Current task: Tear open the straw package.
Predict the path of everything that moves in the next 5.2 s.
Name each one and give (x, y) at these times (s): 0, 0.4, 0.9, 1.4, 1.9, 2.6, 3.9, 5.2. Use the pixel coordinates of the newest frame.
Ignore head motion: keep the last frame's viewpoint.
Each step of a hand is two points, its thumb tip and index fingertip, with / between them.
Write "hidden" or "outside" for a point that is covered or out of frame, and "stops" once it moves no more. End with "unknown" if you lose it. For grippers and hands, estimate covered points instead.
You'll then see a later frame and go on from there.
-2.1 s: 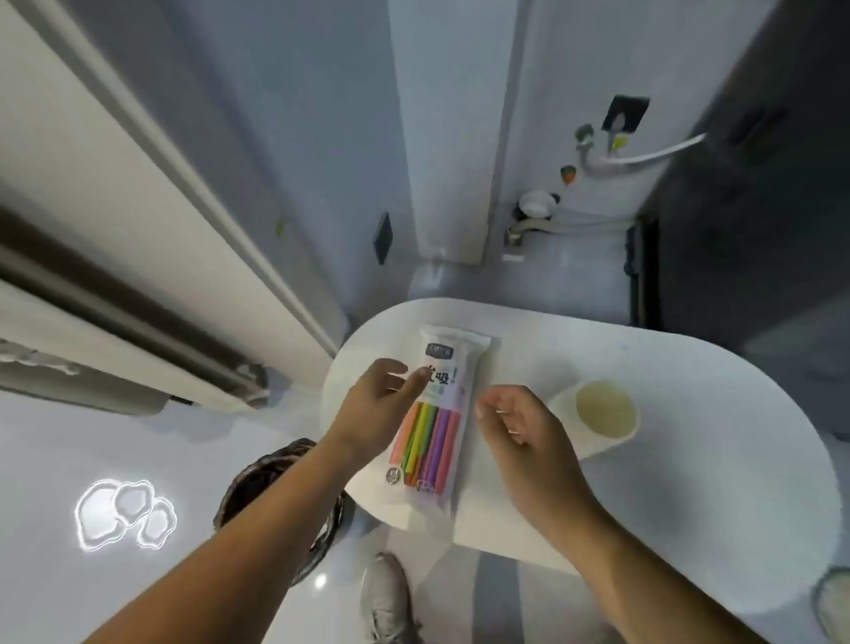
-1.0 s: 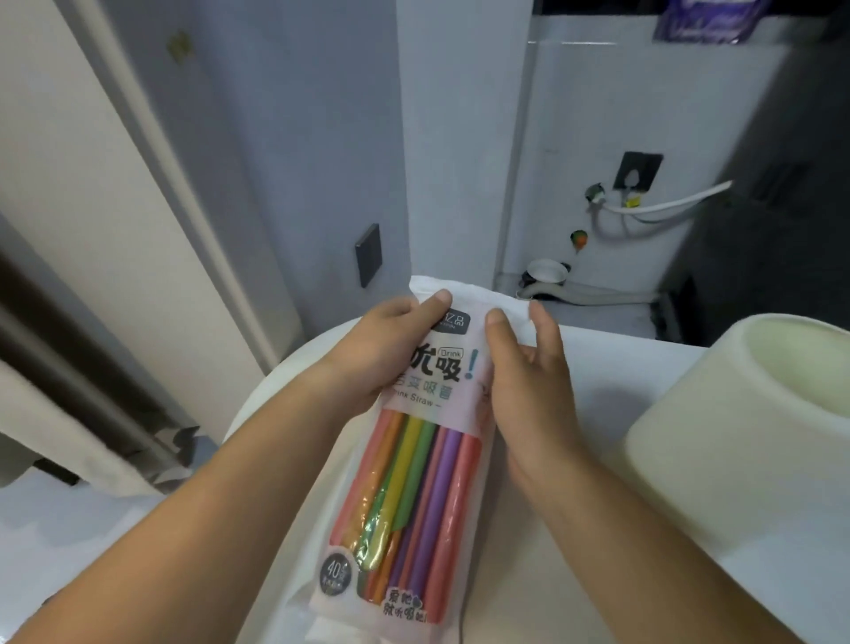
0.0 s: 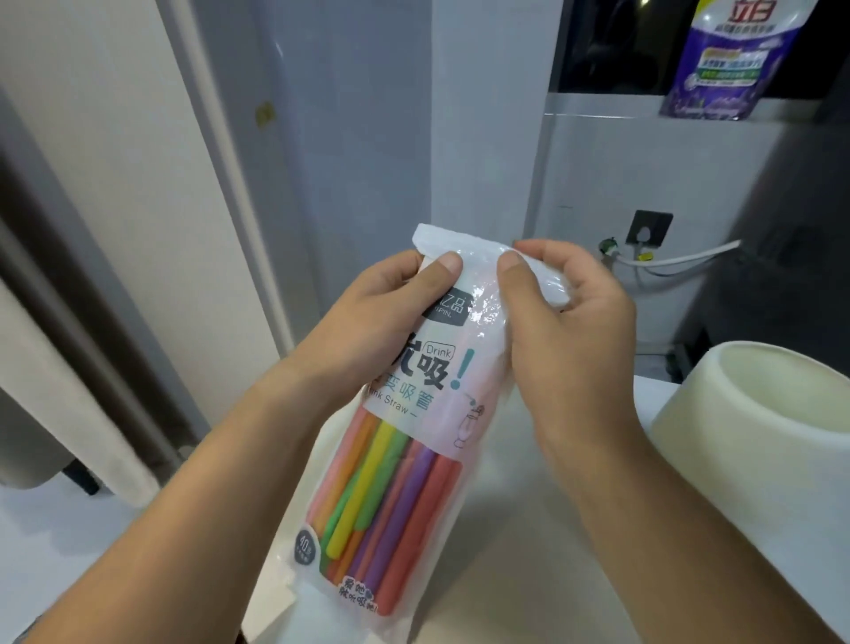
plastic straw package: (414, 418) (409, 397) hidden hidden hidden hidden hidden hidden
left hand: (454, 258)/(459, 299) (475, 214)/(418, 257) (554, 316)/(499, 381) (563, 432)/(545, 509) (631, 481)/(576, 516) (552, 475)/(556, 542) (541, 485)/(529, 518) (434, 329)/(660, 398)
right hand: (510, 258)/(510, 254) (534, 231)/(544, 245) (563, 371)/(531, 378) (655, 530)/(601, 500) (641, 520)/(600, 486) (603, 518)/(567, 495) (631, 472)/(630, 506) outside

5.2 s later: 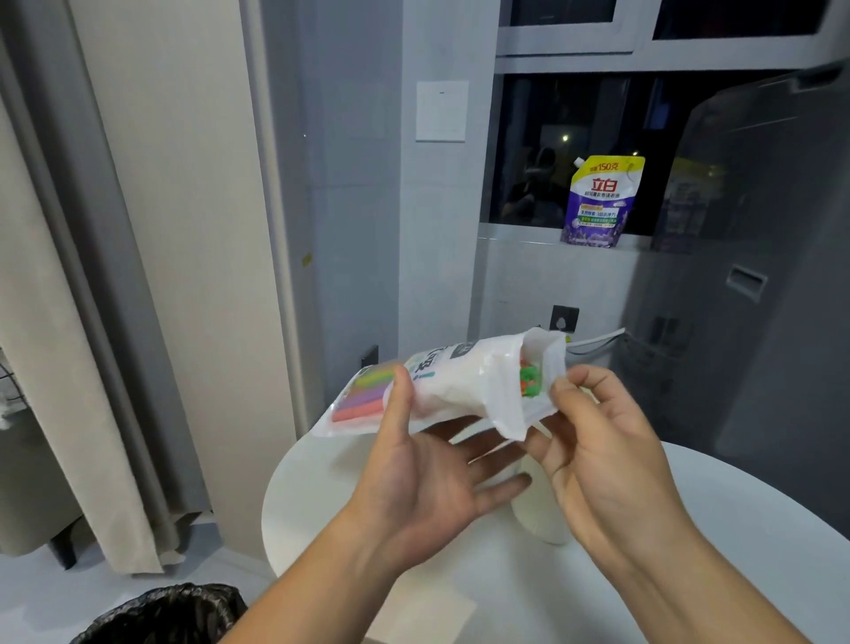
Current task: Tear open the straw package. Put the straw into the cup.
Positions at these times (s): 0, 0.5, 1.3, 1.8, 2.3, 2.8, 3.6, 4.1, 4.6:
plastic straw package: (438, 385) (397, 378) (414, 362) (383, 377) (372, 380) (366, 392) (353, 391) (340, 397) (349, 405)
bunch of red, green and pink straws: hidden hidden hidden hidden (537, 422) (552, 412) (556, 391) (606, 368) (688, 326)
left hand: (412, 361)/(500, 395) (440, 349)/(459, 351) (484, 363)/(480, 353) (449, 359)/(442, 351) (437, 358)/(429, 351) (429, 364)/(425, 358) (413, 362)/(413, 357) (400, 367)/(400, 362) (406, 375)/(405, 370)
right hand: (547, 378)/(551, 382) (535, 417)/(519, 412) (576, 412)/(540, 417) (543, 408)/(533, 423) (549, 407)/(539, 421) (578, 396)/(571, 409) (630, 365)/(630, 391) (712, 326)/(719, 349) (807, 254)/(813, 285)

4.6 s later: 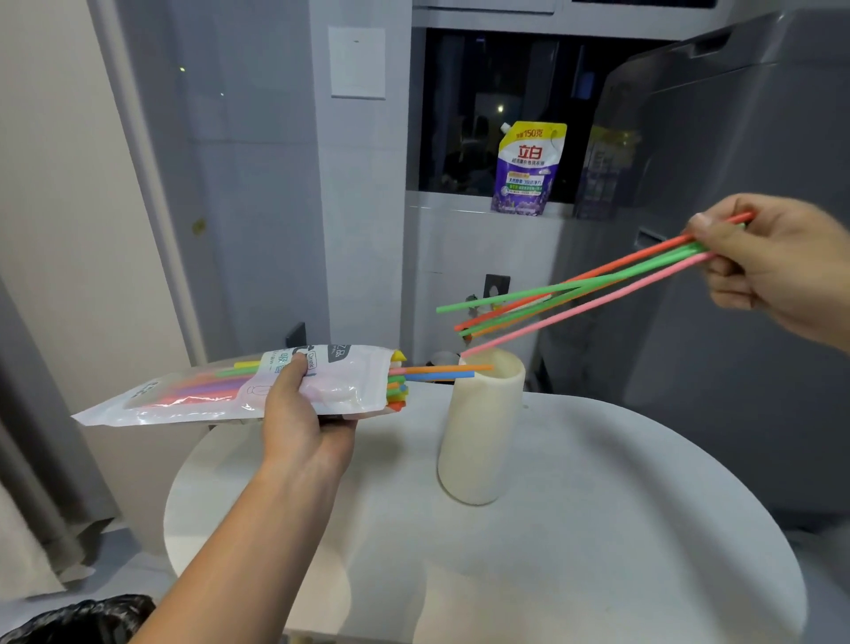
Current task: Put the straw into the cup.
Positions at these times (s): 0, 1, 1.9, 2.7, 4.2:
plastic straw package: (252, 389) (293, 386) (288, 387) (258, 360) (248, 388)
bunch of red, green and pink straws: (591, 284) (590, 305) (527, 329) (517, 343) (517, 343)
bunch of orange and blue straws: (432, 373) (481, 404) (479, 406) (456, 358) (599, 270)
left hand: (316, 352)/(317, 346) (356, 360)/(349, 354) (351, 360)/(350, 358) (325, 321)/(330, 314) (310, 350)/(318, 341)
right hand: (691, 207)/(697, 239) (650, 215)/(668, 241) (540, 251)/(559, 262) (476, 331)/(444, 391) (624, 211)/(595, 203)

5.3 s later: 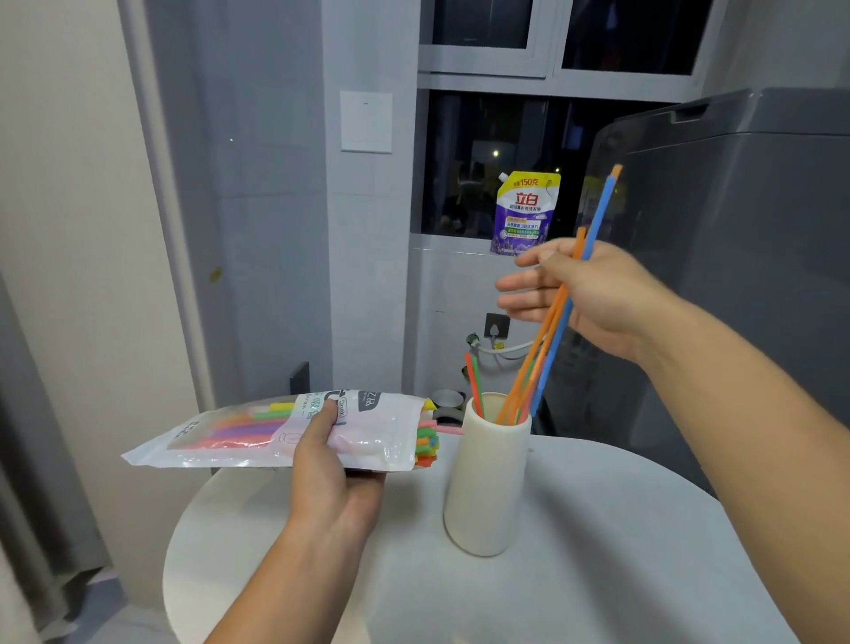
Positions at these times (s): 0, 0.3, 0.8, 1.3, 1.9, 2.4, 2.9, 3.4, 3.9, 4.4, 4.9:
plastic straw package: (283, 433) (289, 433) (294, 432) (289, 428) (294, 399) (285, 412) (305, 423) (298, 426) (273, 435) (279, 433) (284, 431)
bunch of orange and blue straws: (555, 319) (544, 308) (526, 366) (513, 401) (513, 401) (513, 401) (513, 401) (513, 401) (513, 401) (513, 401) hidden
bunch of pink and yellow straws: hidden hidden hidden hidden hidden (476, 435) (521, 449) (506, 423) (589, 334) (606, 290) (534, 346)
left hand: (345, 394)/(345, 384) (346, 396)/(349, 387) (351, 399)/(351, 389) (350, 395)/(352, 384) (373, 373)/(373, 362) (368, 386)/(362, 376) (378, 386)/(377, 376) (363, 389)/(364, 376) (338, 399)/(339, 389) (346, 397)/(342, 386) (349, 396)/(346, 386)
right hand: (540, 255)/(516, 266) (518, 259)/(496, 269) (494, 319)/(485, 311) (509, 284)/(532, 249) (490, 399)/(437, 406) (490, 428)/(453, 421) (481, 401)/(448, 400) (523, 386)/(485, 383) (623, 272)/(580, 288) (622, 219)/(587, 251) (527, 284)/(507, 298)

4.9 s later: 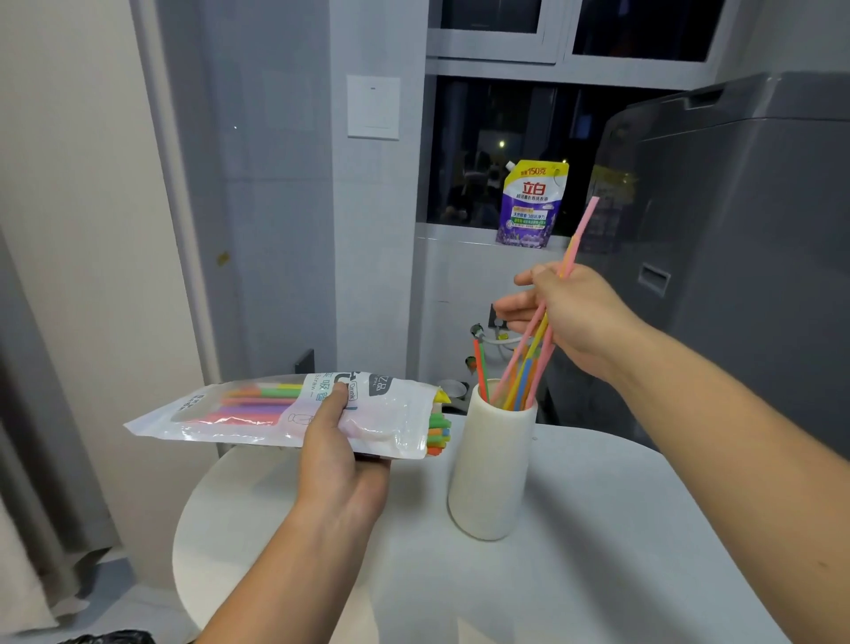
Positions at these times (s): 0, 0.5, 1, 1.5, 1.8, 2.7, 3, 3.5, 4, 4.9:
plastic straw package: (292, 413) (295, 410) (298, 410) (290, 361) (295, 353) (283, 390) (303, 396) (275, 410) (289, 417) (290, 411)
bunch of pink and yellow straws: (542, 332) (528, 342) (536, 379) (536, 379) (536, 379) hidden hidden hidden hidden hidden
bunch of green, yellow and pink straws: hidden hidden hidden hidden hidden (483, 406) (496, 419) (555, 371) (608, 322) (506, 392)
left hand: (356, 379)/(353, 370) (360, 380)/(354, 369) (362, 377)/(363, 369) (374, 347)/(370, 336) (395, 358)/(380, 346) (363, 356)/(359, 349) (379, 364)/(377, 356) (348, 374)/(353, 363) (360, 382)/(356, 373) (362, 379)/(355, 370)
right hand: (536, 270)/(515, 284) (498, 301)/(496, 300) (531, 255)/(522, 260) (498, 393)/(445, 396) (495, 398)/(454, 392) (493, 377)/(468, 383) (485, 372)/(469, 380) (596, 323)/(578, 329) (657, 254)/(634, 271) (499, 288)/(525, 270)

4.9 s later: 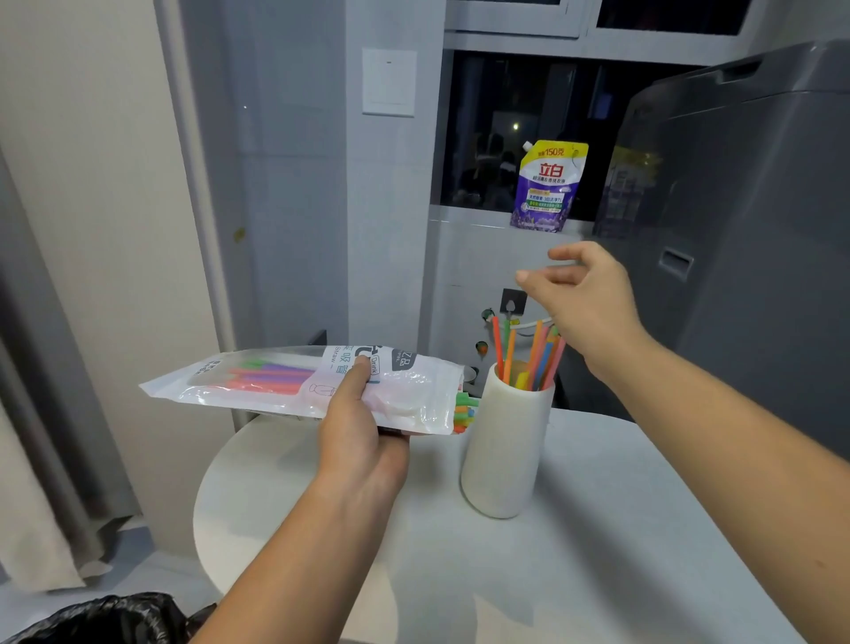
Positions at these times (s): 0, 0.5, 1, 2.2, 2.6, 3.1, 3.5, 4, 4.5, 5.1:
plastic straw package: (308, 385) (302, 359) (335, 324) (314, 378) (302, 378) (316, 384) (302, 388) (294, 392) (287, 401) (293, 404)
bunch of pink, green, blue and yellow straws: hidden hidden hidden (487, 414) (495, 407) (499, 408) (517, 388) (578, 351) (578, 362) (669, 324)
purple straws: hidden hidden hidden (302, 362) (476, 392) (490, 398) (488, 376) (506, 417) (483, 451) (450, 536)
left hand: (379, 356)/(372, 347) (375, 332)/(373, 327) (430, 349)/(414, 335) (385, 351)/(379, 343) (374, 347)/(368, 339) (385, 350)/(381, 341) (370, 354)/(373, 342) (363, 361)/(371, 355) (359, 374)/(361, 364) (364, 377)/(365, 369)
right hand: (519, 267)/(546, 249) (527, 358)/(507, 372) (497, 397)/(459, 383) (504, 381)/(493, 413) (523, 368)/(505, 398) (518, 378)/(485, 392) (564, 347)/(547, 390) (663, 303)/(629, 327) (665, 321)/(634, 334) (762, 265)/(718, 294)

